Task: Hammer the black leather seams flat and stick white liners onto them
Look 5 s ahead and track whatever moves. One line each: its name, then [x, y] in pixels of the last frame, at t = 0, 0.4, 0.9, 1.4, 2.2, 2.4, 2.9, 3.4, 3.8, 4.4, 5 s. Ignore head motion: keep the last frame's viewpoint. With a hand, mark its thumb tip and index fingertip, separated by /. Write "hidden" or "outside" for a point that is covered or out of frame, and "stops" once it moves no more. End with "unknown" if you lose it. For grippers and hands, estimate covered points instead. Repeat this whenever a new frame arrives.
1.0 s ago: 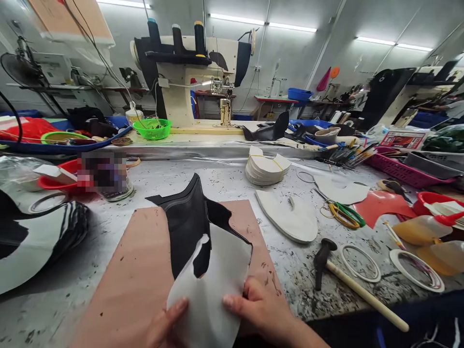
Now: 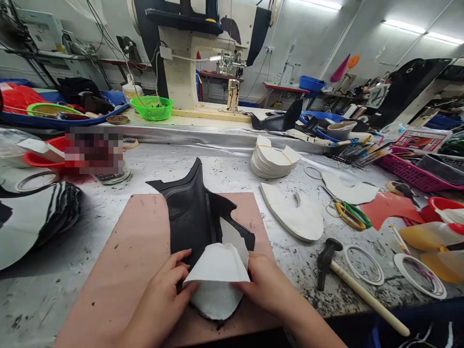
white U-shaped liner: [216, 282] [213, 277] [204, 260] [193, 251] [221, 278] [222, 283] [210, 282] [211, 281] stops
black leather boot upper: [197, 222] [197, 222] [198, 211] [198, 212] [186, 207] [186, 206] [187, 204] [189, 201] [193, 202] [195, 200] [191, 200]
left hand: [195, 276]/[190, 288] [184, 284]/[186, 289] [225, 296]/[234, 280] [219, 291]/[230, 265] [223, 314]/[225, 268] [225, 312]/[226, 268] [196, 266]/[195, 244] [196, 265]/[187, 239] [181, 248]/[183, 232] [182, 247]/[187, 233] [183, 249]/[191, 232]

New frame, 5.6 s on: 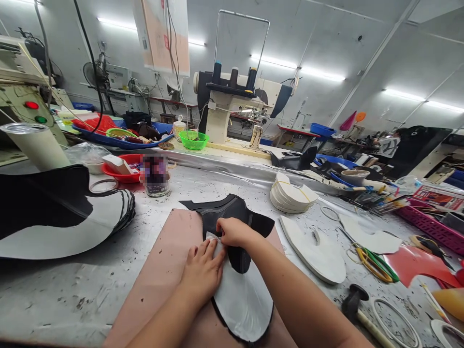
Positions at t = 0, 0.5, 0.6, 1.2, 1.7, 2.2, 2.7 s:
white U-shaped liner: [241, 297] [239, 299] [237, 302] [230, 296] [231, 296] [229, 293] [241, 288]
black leather boot upper: [228, 217] [229, 218] [228, 225] [233, 225] [233, 224] [230, 221] [233, 231]
left hand: [218, 260]/[225, 249] [220, 259]/[222, 239] [220, 258]/[223, 239] [221, 255]/[226, 237] [221, 261]/[221, 243] [209, 252]/[212, 241] [221, 259]/[217, 235]
right hand: [218, 239]/[219, 233] [225, 239]/[223, 239] [228, 252]/[225, 254] [231, 265]/[223, 255] [231, 263]/[224, 252] [218, 240]/[216, 241] [263, 315]/[260, 302]

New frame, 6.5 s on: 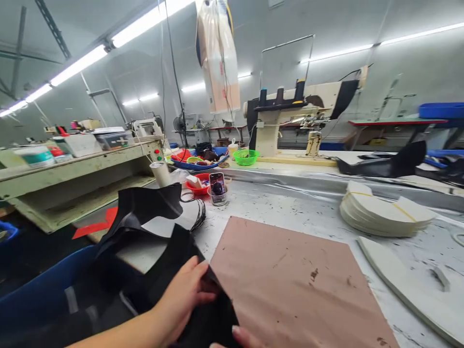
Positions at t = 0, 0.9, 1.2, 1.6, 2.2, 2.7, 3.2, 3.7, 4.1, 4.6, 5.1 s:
black leather boot upper: [163, 285] [331, 326] [326, 313] [329, 325] [338, 333] outside [365, 347] [351, 342] [345, 338] [340, 340] [334, 342]
left hand: [208, 259]/[211, 269] outside outside outside [358, 326]/[371, 335] [362, 311]/[370, 334] [369, 322]/[370, 339] [357, 311]/[368, 331] [355, 310]/[363, 330] [342, 307]/[358, 328] [333, 321]/[353, 334]

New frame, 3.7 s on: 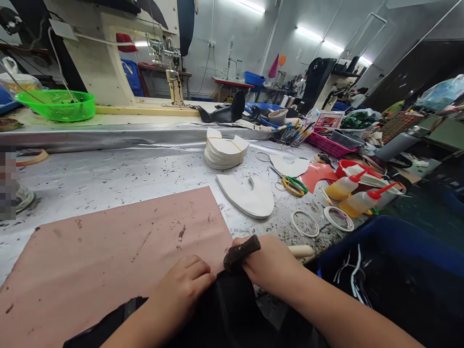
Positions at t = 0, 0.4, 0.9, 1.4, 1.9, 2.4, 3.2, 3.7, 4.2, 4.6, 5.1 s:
black leather boot upper: [203, 314] [199, 314] [197, 319] [192, 326] [180, 329] outside outside outside outside outside outside
wooden-handled hammer: [265, 253] [261, 256] [263, 259] [252, 256] [244, 258] [222, 277] [190, 284] [183, 285] [173, 293] [168, 292] [158, 295]
left hand: [207, 273]/[216, 282] [205, 274]/[214, 282] [198, 278]/[211, 284] [191, 302]/[208, 294] [189, 323]/[206, 313] [123, 317]/[141, 309] [114, 336]/[133, 338] [103, 329]/[123, 336] [104, 334]/[124, 338] [97, 334]/[112, 344] [92, 341]/[114, 340]
right hand: [242, 254]/[237, 255] [239, 257]/[234, 258] [238, 261]/[232, 266] [231, 258]/[226, 264] [223, 268]/[219, 274] [209, 281]/[202, 283] [172, 289]/[166, 292] [166, 287]/[159, 289] [158, 294]/[150, 306] [158, 297]/[151, 305] [148, 298]/[141, 308]

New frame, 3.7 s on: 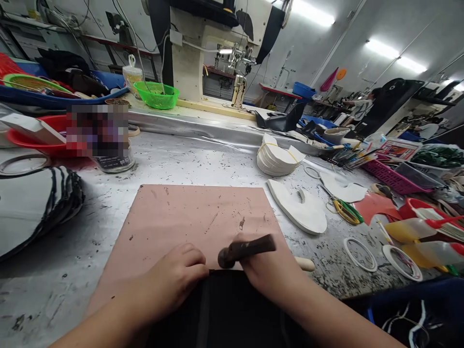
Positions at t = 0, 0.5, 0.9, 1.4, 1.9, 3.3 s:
wooden-handled hammer: [262, 257] [258, 260] [251, 258] [246, 257] [246, 254] [223, 244]
left hand: [198, 267]/[209, 279] [199, 272]/[209, 281] [193, 269]/[202, 281] [193, 272]/[203, 279] [188, 280]/[197, 286] [166, 320]/[188, 300]
right hand: [242, 255]/[234, 255] [238, 257]/[230, 264] [237, 260]/[229, 264] [232, 257]/[224, 263] [226, 259]/[218, 262] [204, 255]/[198, 258]

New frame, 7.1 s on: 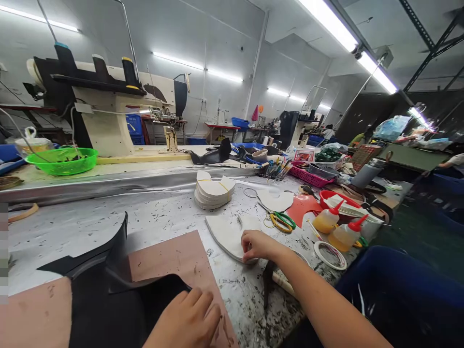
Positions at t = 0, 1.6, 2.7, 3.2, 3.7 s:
black leather boot upper: [112, 295] [104, 309] [109, 311] [115, 294] [124, 293]
white U-shaped liner: [236, 239] outside outside outside outside
right hand: [244, 263]/[245, 255] outside outside [194, 307]/[185, 298] [183, 315]/[166, 288]

